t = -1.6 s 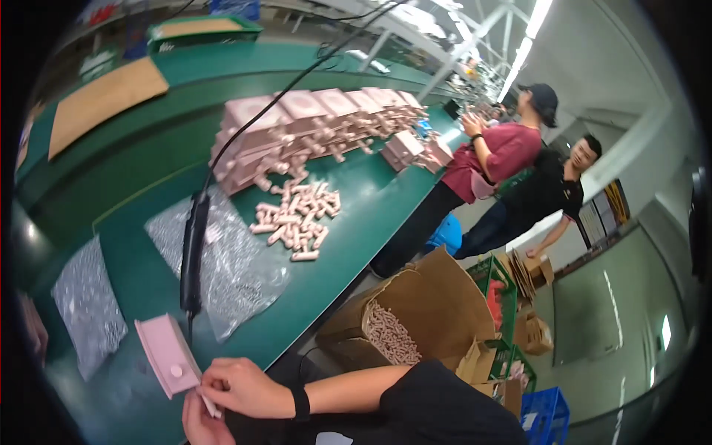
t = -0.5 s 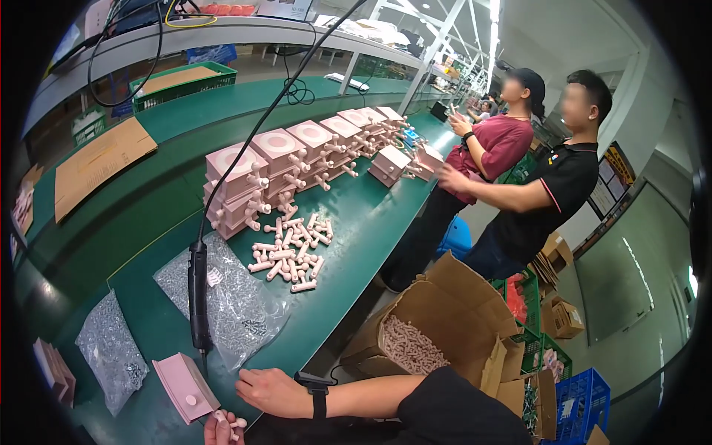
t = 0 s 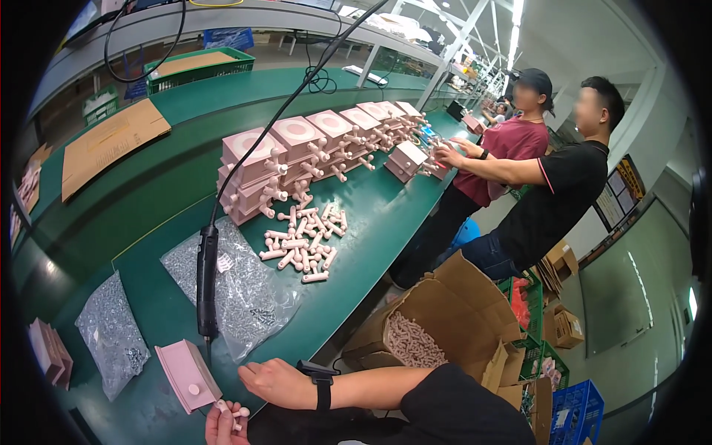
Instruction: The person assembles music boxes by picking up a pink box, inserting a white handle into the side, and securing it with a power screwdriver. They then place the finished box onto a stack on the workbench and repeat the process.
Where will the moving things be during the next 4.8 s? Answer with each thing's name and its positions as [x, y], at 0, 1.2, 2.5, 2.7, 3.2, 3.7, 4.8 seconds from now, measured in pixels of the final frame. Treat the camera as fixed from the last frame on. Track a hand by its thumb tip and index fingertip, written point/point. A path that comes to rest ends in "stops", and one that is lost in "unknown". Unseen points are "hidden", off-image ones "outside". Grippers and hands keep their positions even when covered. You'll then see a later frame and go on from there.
black power screwdriver: [207, 284] [207, 284] [207, 284] [207, 284] [212, 278] [206, 343] hidden
pink music box: [188, 375] [202, 363] [205, 361] [198, 369] [194, 361] stops
left hand: [226, 413]/[225, 401] [234, 406]/[232, 394] [236, 406]/[234, 393] [232, 407]/[232, 395] [229, 403]/[232, 392] stops
right hand: [253, 382]/[253, 376] [229, 395]/[227, 375] [238, 393]/[233, 377] [248, 358]/[249, 350] [196, 235]/[226, 216] [200, 356]/[196, 317] unknown

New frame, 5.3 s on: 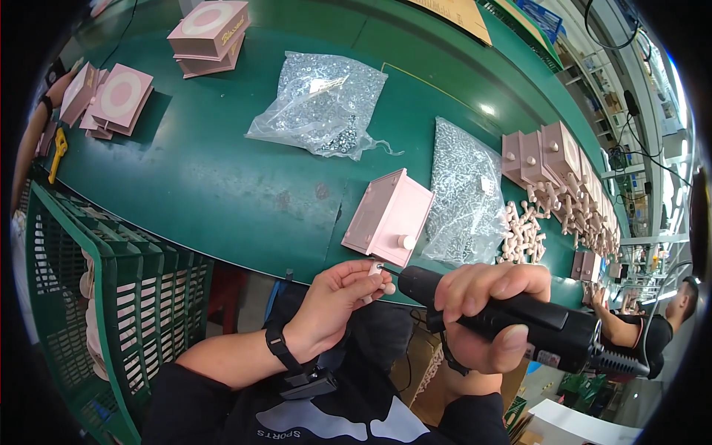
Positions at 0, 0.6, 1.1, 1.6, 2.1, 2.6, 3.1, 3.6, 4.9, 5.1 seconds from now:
black power screwdriver: [506, 316] [530, 327] [574, 235] [432, 182] [441, 188] [462, 205] stops
pink music box: [389, 217] [415, 216] [393, 225] [395, 234] [393, 230] [395, 237] [398, 226] [542, 259] [568, 270] [568, 270]
left hand: [378, 275]/[385, 268] [377, 280]/[384, 270] [337, 269]/[346, 267] [321, 254]/[336, 253] [334, 237]/[341, 248] [336, 251]/[346, 256] [300, 248]/[311, 250] [328, 281]/[331, 282] [222, 27]/[222, 37] [207, 46]/[211, 47]
right hand: [526, 341]/[505, 283] [455, 346]/[475, 281] [592, 203]/[573, 198] [421, 164]/[447, 160] [428, 172]/[477, 169] [410, 229]/[456, 210] [330, 265]/[353, 236] [534, 305]/[528, 300] [521, 293]/[534, 292] [528, 298]/[538, 298]

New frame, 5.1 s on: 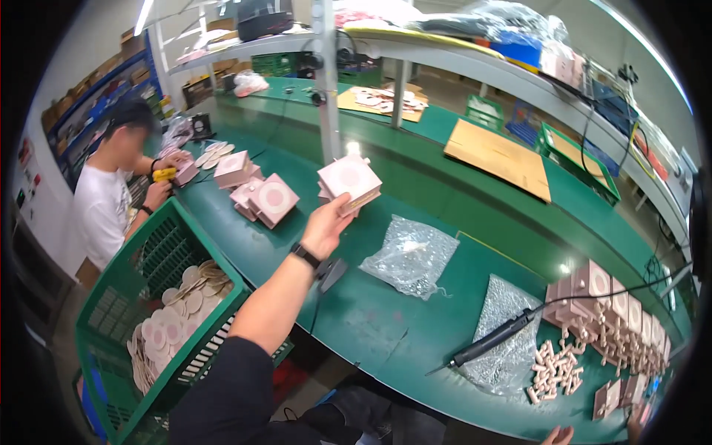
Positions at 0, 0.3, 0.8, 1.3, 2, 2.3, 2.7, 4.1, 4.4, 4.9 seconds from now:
pink music box: [349, 182] [413, 284] [412, 352] [434, 341] stops
white crank handle: [532, 396] [532, 396] [532, 396] [532, 396] [534, 393] [456, 398] [425, 392] [423, 384] stops
left hand: [347, 196]/[348, 195] [375, 277]/[379, 257] [424, 316]/[417, 329] [407, 334]/[409, 312] [386, 369]/[385, 325] [421, 406]/[429, 396] [420, 385]/[428, 381] [388, 363]/[393, 362] [413, 291]/[417, 286] [413, 279]/[412, 276]
right hand: [560, 427]/[571, 427] [522, 416]/[536, 404] [396, 389]/[428, 365] [426, 384]/[450, 374] [529, 398]/[535, 394] [461, 403]/[472, 396] [419, 397]/[434, 386] [499, 376]/[504, 374] [499, 376]/[503, 376] [508, 373]/[510, 370]

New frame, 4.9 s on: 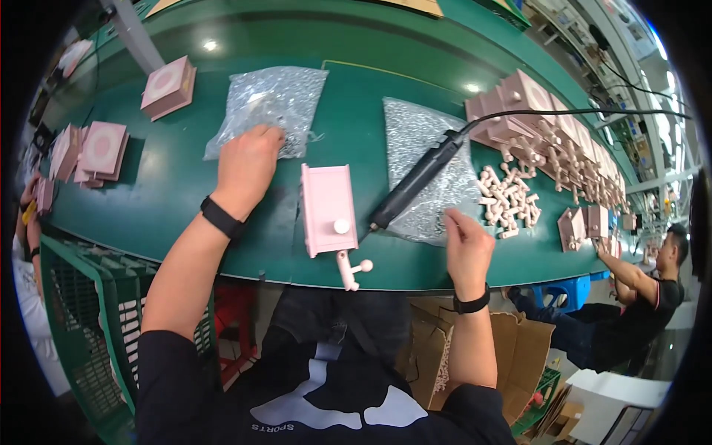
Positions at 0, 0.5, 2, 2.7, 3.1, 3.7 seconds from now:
left hand: [277, 142]/[275, 140] [285, 269]/[290, 257] [339, 262]/[346, 252] [339, 264]/[345, 255] [346, 270]/[343, 255] [344, 272]/[340, 257]
right hand: [450, 219]/[451, 215] [404, 263]/[406, 255] [359, 262]/[365, 256] [358, 260]/[364, 256] [358, 259]/[366, 263] [355, 259]/[356, 252]

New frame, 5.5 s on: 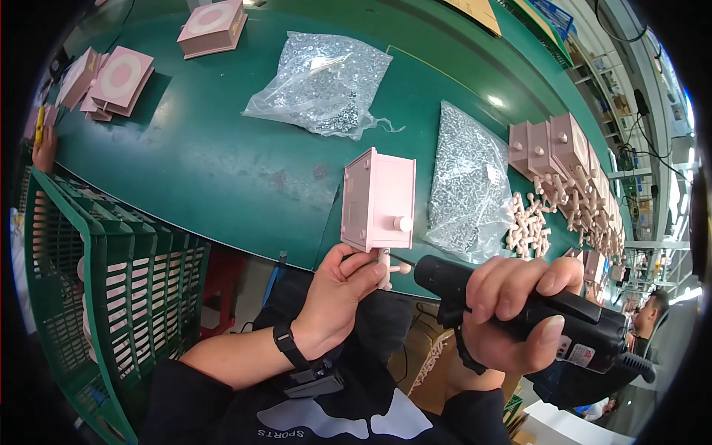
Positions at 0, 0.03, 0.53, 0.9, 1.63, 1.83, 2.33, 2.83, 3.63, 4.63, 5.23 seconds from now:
black power screwdriver: [521, 309] [520, 308] [509, 305] [511, 297] [546, 309] [579, 243] [450, 156] [475, 187] stops
pink music box: [594, 267] [594, 267] [594, 267] [594, 267] [594, 267] [594, 267] [594, 267] [594, 267] [594, 267] [594, 267] [596, 285]
pink music box: [379, 200] [380, 200] [378, 202] [380, 200] [385, 197] [385, 197] [390, 224] [438, 260] [497, 304] [556, 259] [558, 254]
white crank handle: [386, 269] [387, 269] [385, 270] [386, 269] [388, 267] [387, 268] [392, 287] [409, 323] [461, 350] [548, 279] [553, 278]
right hand: [566, 332]/[555, 277] [564, 334]/[552, 276] [528, 316]/[527, 267] [528, 305]/[526, 257] [551, 323]/[547, 250] [606, 201]/[585, 190] [442, 145]/[474, 136] [466, 188]/[495, 186] [452, 321]/[432, 321] [547, 265]/[537, 264] [566, 274]/[562, 282]

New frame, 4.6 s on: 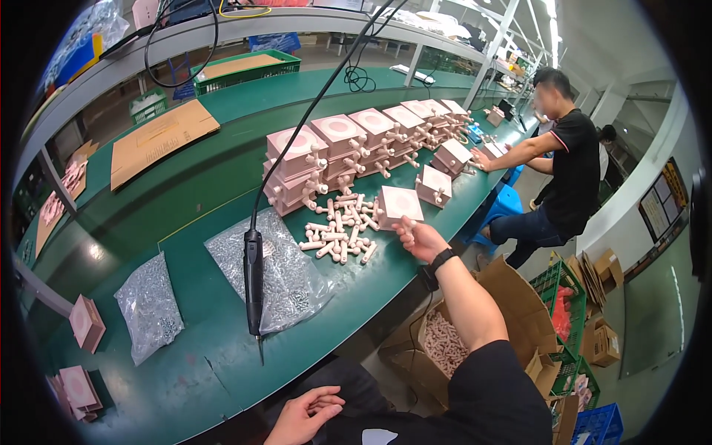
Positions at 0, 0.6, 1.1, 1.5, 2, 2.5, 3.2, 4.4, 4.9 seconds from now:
pink music box: [399, 208] [396, 203] [396, 203] [396, 203] [420, 185] [441, 177] [429, 182] stops
pink music box: [87, 324] [87, 324] [87, 324] [87, 324] [87, 324] [87, 324] [87, 324] [242, 385] [241, 386]
white crank handle: [407, 229] [410, 223] [410, 223] [410, 223] [443, 198] [463, 190] hidden [442, 202] [442, 202]
left hand: [337, 408]/[337, 390] [331, 413]/[331, 394] [325, 417]/[325, 397] [336, 419]/[335, 400] [327, 423]/[326, 403] [335, 420]/[335, 401] [116, 336]/[109, 324] [224, 433]/[206, 381] [176, 368]/[209, 351]
right hand: [409, 213]/[401, 224] [438, 191]/[447, 196] [449, 201]/[449, 204] [407, 217]/[409, 235] [443, 198]/[439, 211] [459, 187]/[459, 196] [352, 288]/[351, 275] [252, 347]/[238, 337] [259, 376]/[247, 406]

